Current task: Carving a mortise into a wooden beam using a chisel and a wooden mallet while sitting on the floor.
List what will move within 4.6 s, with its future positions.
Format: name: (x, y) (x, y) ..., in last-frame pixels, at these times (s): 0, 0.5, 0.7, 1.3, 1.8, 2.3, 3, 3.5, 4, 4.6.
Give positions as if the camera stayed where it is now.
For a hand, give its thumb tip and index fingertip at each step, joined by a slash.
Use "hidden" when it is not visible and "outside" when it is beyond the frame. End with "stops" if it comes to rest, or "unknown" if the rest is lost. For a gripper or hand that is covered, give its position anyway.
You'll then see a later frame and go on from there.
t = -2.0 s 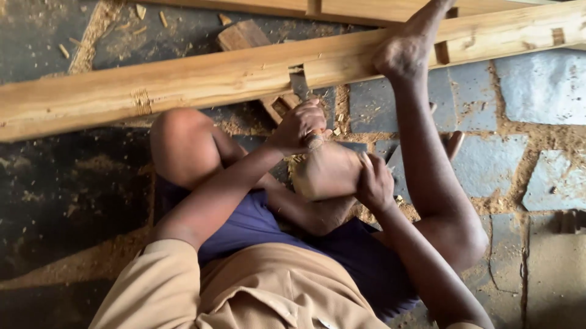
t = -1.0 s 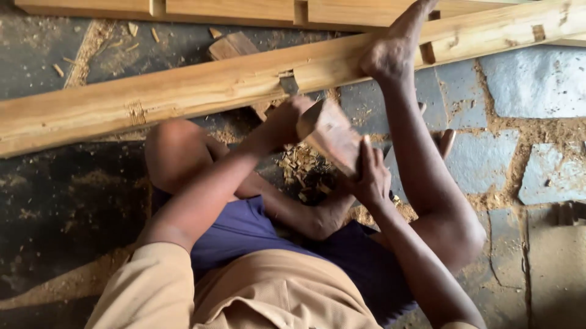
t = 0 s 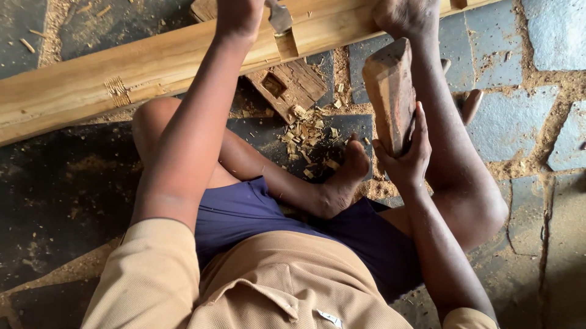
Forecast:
wood-handled chisel: (278, 29) outside outside outside outside outside (276, 2) outside outside outside
wooden block mallet: (391, 99) (429, 82) (514, 49) outside outside outside (423, 87) (424, 85) (448, 40) (356, 6)
right hand: (376, 143)/(421, 106) (395, 137)/(435, 98) (469, 115)/(471, 75) (380, 49)/(395, 21) (452, 46)/outside (352, 55)/outside (392, 125)/(398, 114) (393, 127)/(400, 116) (409, 109)/(421, 80) (360, 67)/(391, 10)

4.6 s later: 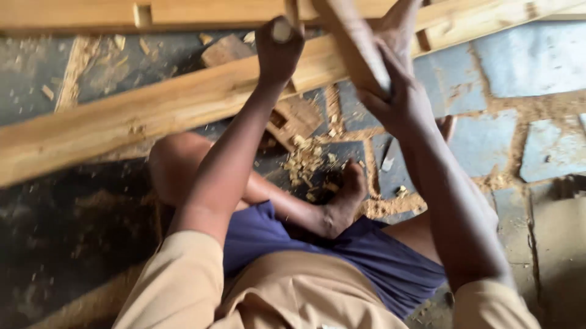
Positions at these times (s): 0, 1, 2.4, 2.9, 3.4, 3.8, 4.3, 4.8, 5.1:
wood-handled chisel: (283, 40) (290, 32) (299, 30) (303, 30) (307, 31) (310, 32) (312, 32) (289, 45) (276, 75)
wooden block mallet: (355, 48) (433, 97) (436, 106) (443, 105) (459, 101) (537, 75) (376, 38) (374, 39) (332, 51)
left hand: (299, 20)/(293, 20) (296, 5)/(291, 29) outside/(287, 14) unknown
right hand: (361, 96)/(386, 49) (416, 142)/(416, 119) (416, 145)/(423, 124) (422, 150)/(424, 128) (438, 145)/(434, 124) (527, 118)/(531, 56) (380, 78)/(408, 14) (366, 78)/(399, 15) (348, 110)/(374, 49)

